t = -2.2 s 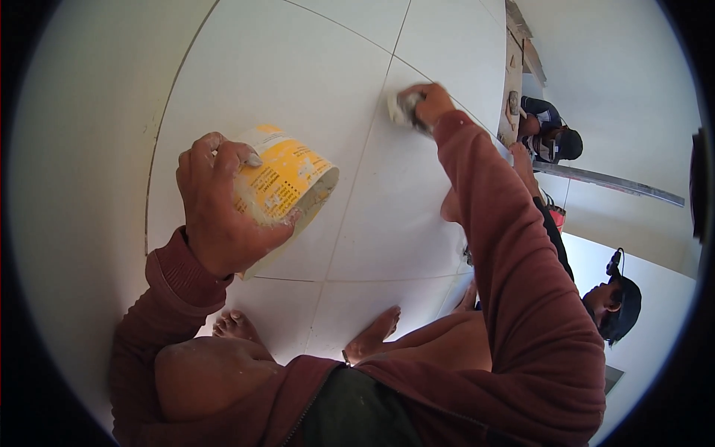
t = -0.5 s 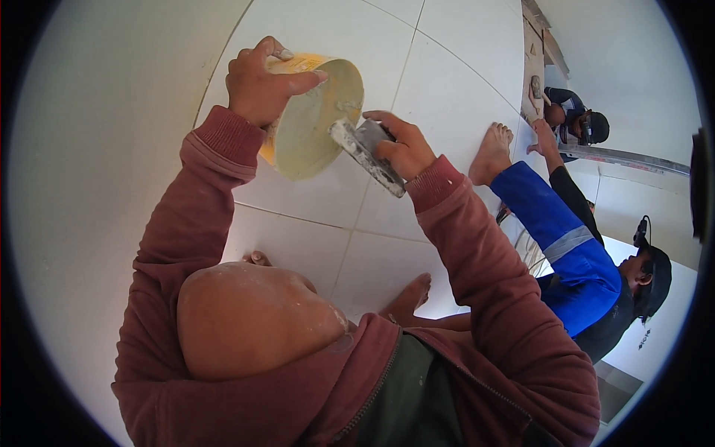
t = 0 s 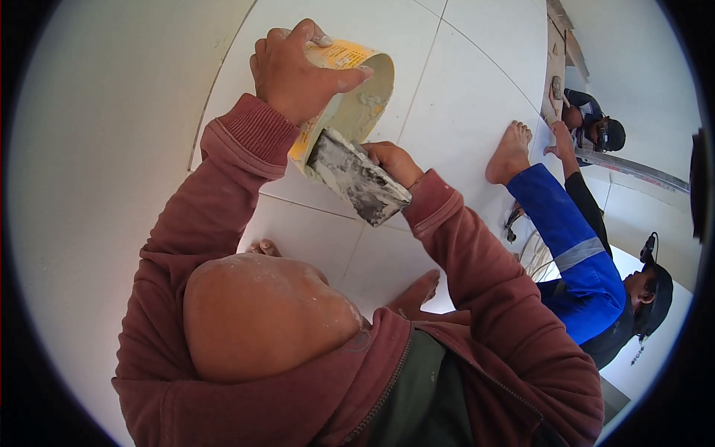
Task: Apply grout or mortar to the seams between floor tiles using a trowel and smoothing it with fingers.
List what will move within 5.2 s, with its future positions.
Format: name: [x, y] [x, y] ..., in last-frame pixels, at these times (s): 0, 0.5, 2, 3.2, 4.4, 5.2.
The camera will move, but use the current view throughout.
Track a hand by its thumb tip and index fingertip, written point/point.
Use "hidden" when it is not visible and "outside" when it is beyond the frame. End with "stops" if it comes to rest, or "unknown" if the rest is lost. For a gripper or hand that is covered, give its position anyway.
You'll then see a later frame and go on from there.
yellow plastic grout tub: [342, 103] [346, 106] [349, 99] [314, 98] [342, 105] [342, 105]
rectangular grout trowel: [357, 177] [473, 74] [460, 36] [389, 196] [447, 153] [413, 151]
left hand: [354, 75]/[316, 47] [344, 118]/[323, 75] [343, 129]/[331, 75] [310, 51]/[288, 49] [386, 169]/[382, 118] [305, 200]/[303, 153]
right hand: [368, 160]/[348, 158] [482, 82]/[468, 60] [473, 32]/[458, 25] [404, 190]/[384, 175] [466, 150]/[450, 122] [431, 149]/[422, 121]

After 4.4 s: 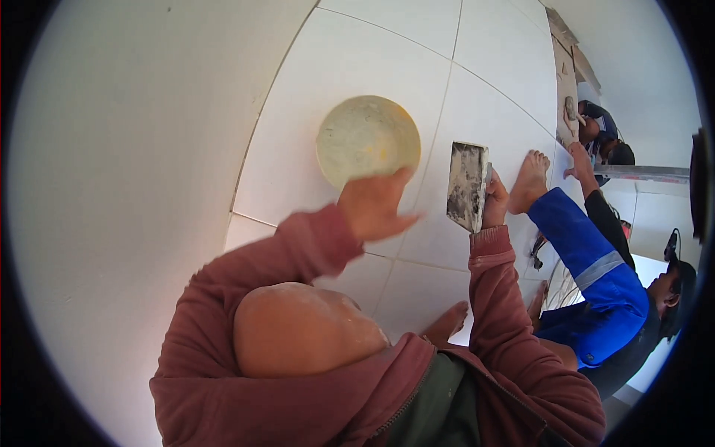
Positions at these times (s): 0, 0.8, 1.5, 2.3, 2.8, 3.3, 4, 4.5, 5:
rectangular grout trowel: [468, 187] [437, 188] [439, 183] [441, 183] [433, 181] [454, 183] [436, 200] [446, 198] [447, 198]
left hand: [413, 206]/[407, 161] [343, 238]/[338, 196] [228, 218]/[228, 189] [222, 241]/[225, 211] [282, 228]/[277, 187] [335, 236]/[323, 172] [309, 190]/[316, 156] [269, 228]/[238, 218] [264, 162]/[270, 165]
right hand: [485, 182]/[469, 157] [453, 184]/[444, 160] [457, 177]/[446, 154] [459, 175]/[448, 153] [451, 177]/[436, 159] [473, 168]/[440, 154] [453, 197]/[438, 190] [460, 198]/[448, 192] [462, 199]/[451, 188]

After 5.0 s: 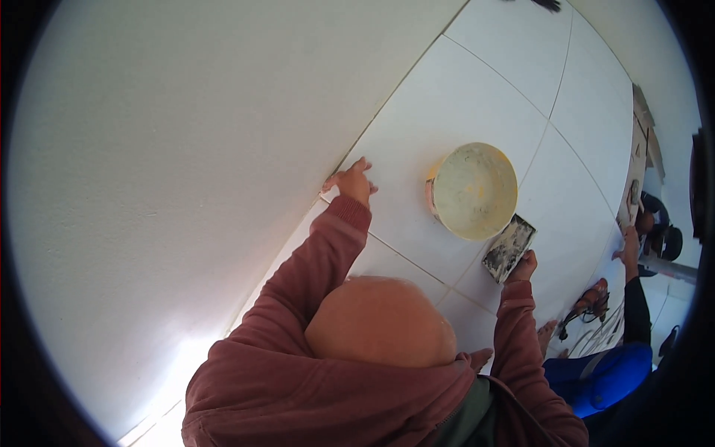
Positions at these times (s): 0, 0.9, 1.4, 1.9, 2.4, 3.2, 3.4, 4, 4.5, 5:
rectangular grout trowel: [508, 248] [508, 247] [501, 246] [523, 239] [513, 244] [481, 234] [479, 234] [498, 241] stops
left hand: [363, 161]/[366, 166] [376, 185]/[341, 189] [433, 240]/[452, 192] [437, 233]/[426, 187] [413, 220]/[403, 173] [413, 216]/[413, 204] [410, 218]/[410, 207] [357, 226]/[320, 214] [364, 169]/[346, 176] [347, 196]/[315, 206]
right hand: [521, 253]/[514, 239] [523, 250]/[515, 236] [516, 247]/[509, 231] [536, 232]/[519, 213] [533, 236]/[508, 211] [495, 237]/[482, 228] [494, 237]/[481, 230] [517, 237]/[492, 219] [514, 239]/[492, 221] [511, 243]/[491, 224]

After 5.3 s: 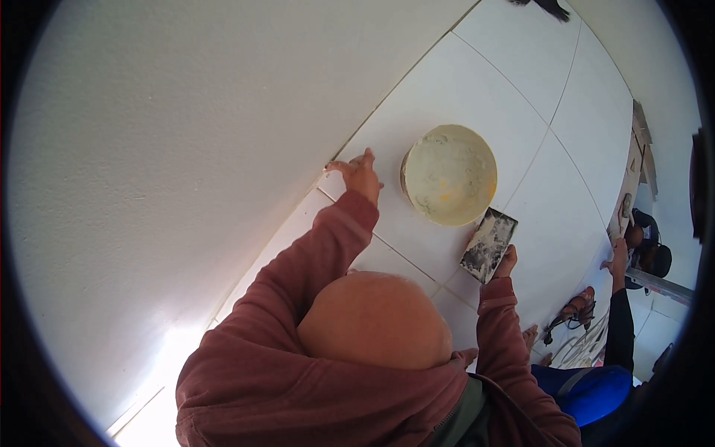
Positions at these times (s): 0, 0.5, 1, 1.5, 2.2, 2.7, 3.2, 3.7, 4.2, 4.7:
left hand: [369, 153]/[334, 161] [354, 189]/[318, 184] [346, 192]/[310, 191] [372, 173]/[334, 171] [322, 231]/[293, 209] [345, 206]/[330, 171] [323, 196]/[329, 156] [319, 199]/[326, 161] [316, 205]/[318, 165] [357, 216]/[352, 187]
right hand: [503, 247]/[485, 227] [502, 247]/[487, 231] [502, 247]/[487, 232] [500, 246]/[486, 231] [502, 247]/[491, 236] [504, 247]/[493, 234] [501, 247]/[494, 243] [497, 246]/[491, 240] [500, 246]/[487, 232] [517, 238]/[492, 215]

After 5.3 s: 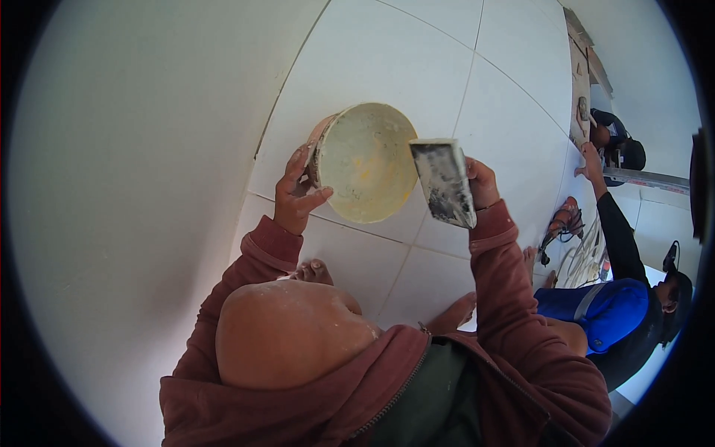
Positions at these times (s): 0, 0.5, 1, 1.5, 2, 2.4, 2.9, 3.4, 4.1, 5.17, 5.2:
yellow plastic grout tub: [363, 162] [367, 169] [351, 142] [355, 143] [353, 141] [353, 141] [354, 141] [357, 141] [355, 142] [351, 139] [350, 139]
rectangular grout trowel: [444, 182] [385, 219] [425, 248] [387, 249] [395, 264] [399, 265] [411, 253] [367, 253] [363, 242] stops
left hand: [328, 194]/[311, 146] [343, 208]/[324, 157] [315, 160]/[300, 118] [316, 161]/[303, 122] [312, 159]/[301, 120] [312, 159]/[301, 120] [313, 158]/[301, 120] [316, 157]/[305, 121] [317, 159]/[306, 122] [310, 154]/[301, 119] [310, 153]/[301, 117]
right hand: [461, 168]/[432, 161] [389, 215]/[382, 207] [436, 252]/[417, 233] [402, 261]/[395, 241] [410, 272]/[400, 251] [412, 270]/[404, 250] [423, 246]/[410, 241] [384, 256]/[373, 239] [387, 241]/[371, 228] [388, 251]/[371, 237] [387, 247]/[370, 235]

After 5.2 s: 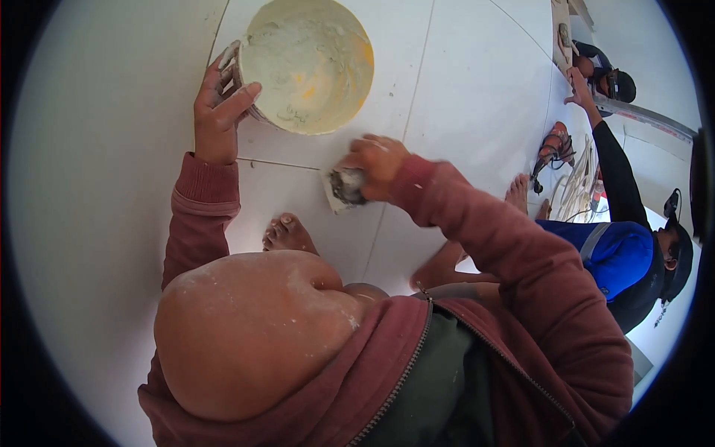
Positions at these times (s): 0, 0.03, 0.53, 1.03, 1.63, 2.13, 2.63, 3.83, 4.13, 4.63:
yellow plastic grout tub: [305, 66] [304, 65] [307, 69] [313, 74] [317, 74] [322, 85] [310, 89] [308, 97] [310, 92] [311, 101]
rectangular grout trowel: [344, 187] [340, 185] [421, 189] [381, 146] [341, 61] [430, 96] [309, 123] [320, 126] [302, 91] [297, 135]
left hand: [255, 90]/[242, 53] [255, 88]/[241, 51] [257, 90]/[239, 48] [268, 91]/[253, 44] [303, 104]/[279, 47] [294, 114]/[274, 59] [264, 135]/[244, 76] [254, 139]/[237, 83] [259, 132]/[244, 81] [254, 139]/[242, 84]
right hand: [368, 191]/[347, 177] [366, 187]/[345, 175] [431, 181]/[411, 172] [406, 144]/[377, 132] [373, 69]/[366, 31] [426, 81]/[410, 87] [316, 113]/[315, 112] [326, 108]/[323, 113] [317, 73]/[317, 76] [304, 113]/[300, 108]

